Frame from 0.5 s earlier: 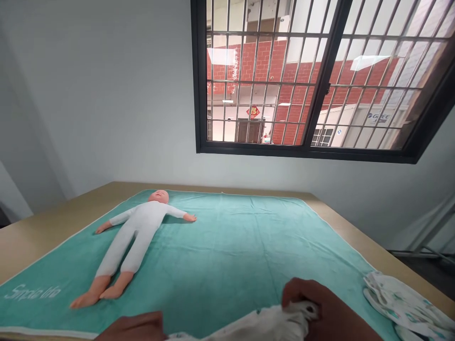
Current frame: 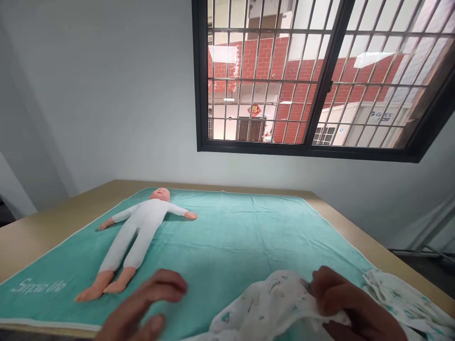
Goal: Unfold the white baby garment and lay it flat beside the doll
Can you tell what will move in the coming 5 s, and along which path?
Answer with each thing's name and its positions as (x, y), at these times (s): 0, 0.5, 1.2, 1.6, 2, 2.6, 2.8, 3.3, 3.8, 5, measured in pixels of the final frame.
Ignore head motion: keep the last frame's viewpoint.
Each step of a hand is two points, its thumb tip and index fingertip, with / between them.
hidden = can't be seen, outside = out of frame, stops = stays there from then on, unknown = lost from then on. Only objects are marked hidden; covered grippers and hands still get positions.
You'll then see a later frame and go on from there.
white baby shirt with teal print: (267, 308) (269, 311) (254, 318) (212, 319) (194, 314) (230, 278) (232, 253) (232, 233) (233, 231) (236, 231)
right hand: (315, 307)/(323, 314) (274, 288)/(260, 280) (324, 305)/(312, 296) outside (227, 287)/(236, 296) unknown

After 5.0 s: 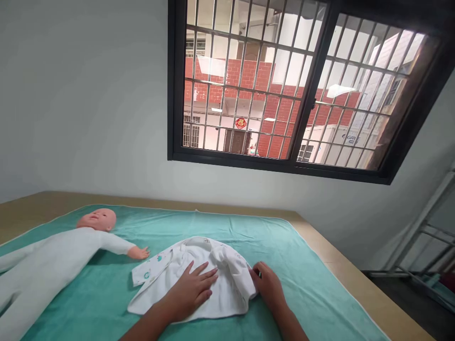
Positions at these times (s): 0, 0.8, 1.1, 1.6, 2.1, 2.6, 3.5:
left hand: (211, 292)/(222, 277) (210, 277)/(219, 271) (223, 249)/(226, 249) (226, 243)/(227, 242) (181, 291)/(187, 272) (203, 253)/(204, 251) (223, 268)/(221, 254)
right hand: (254, 268)/(256, 275) (247, 265)/(249, 272) (249, 266)/(248, 267) (246, 270)/(241, 268) (234, 279)/(231, 263) (237, 277)/(233, 267) (238, 276)/(233, 267)

